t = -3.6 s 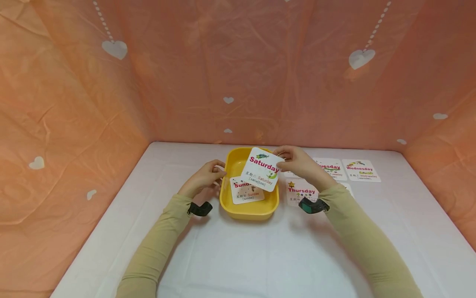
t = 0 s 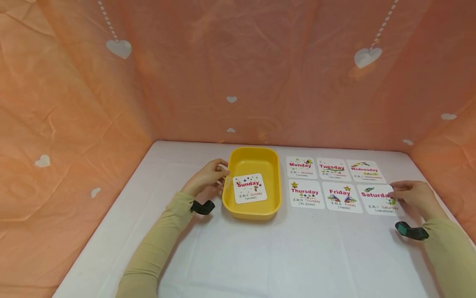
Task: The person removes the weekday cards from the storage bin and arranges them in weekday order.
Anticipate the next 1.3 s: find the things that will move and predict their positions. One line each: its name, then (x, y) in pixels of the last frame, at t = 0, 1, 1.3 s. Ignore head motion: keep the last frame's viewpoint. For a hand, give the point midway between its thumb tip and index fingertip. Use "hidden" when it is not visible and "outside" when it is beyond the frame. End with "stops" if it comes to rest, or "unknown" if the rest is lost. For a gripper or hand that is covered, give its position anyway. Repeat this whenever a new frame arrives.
right hand: (387, 191) (386, 178) unknown

